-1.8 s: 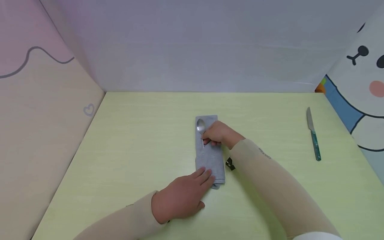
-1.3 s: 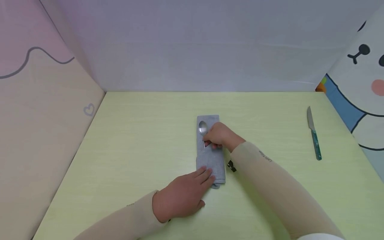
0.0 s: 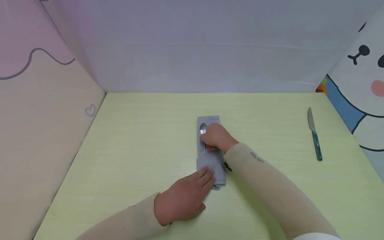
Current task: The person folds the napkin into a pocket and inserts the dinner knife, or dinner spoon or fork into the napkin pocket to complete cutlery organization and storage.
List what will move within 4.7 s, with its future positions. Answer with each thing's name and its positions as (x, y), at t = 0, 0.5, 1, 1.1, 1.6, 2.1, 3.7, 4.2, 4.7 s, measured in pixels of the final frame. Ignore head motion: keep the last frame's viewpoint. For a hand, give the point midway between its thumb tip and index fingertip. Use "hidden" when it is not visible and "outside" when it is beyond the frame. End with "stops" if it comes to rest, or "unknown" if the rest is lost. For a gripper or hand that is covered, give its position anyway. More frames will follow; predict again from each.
left hand: (207, 192) (207, 192) (207, 190) (207, 186) (204, 166) stops
right hand: (206, 143) (207, 140) (207, 140) (206, 140) (216, 135) (241, 135) unknown

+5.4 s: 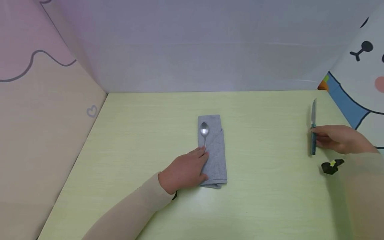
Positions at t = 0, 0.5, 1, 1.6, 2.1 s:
dinner knife with teal handle: (314, 126) (307, 126) (289, 118) (252, 115) hidden
right hand: (311, 130) (302, 130) (284, 121) (249, 118) unknown

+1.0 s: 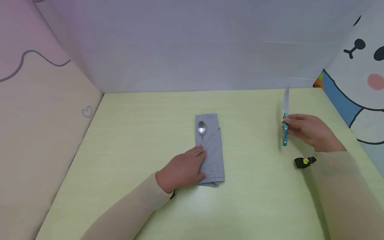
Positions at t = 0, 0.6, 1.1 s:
dinner knife with teal handle: (286, 116) (249, 114) hidden
right hand: (281, 119) (246, 117) unknown

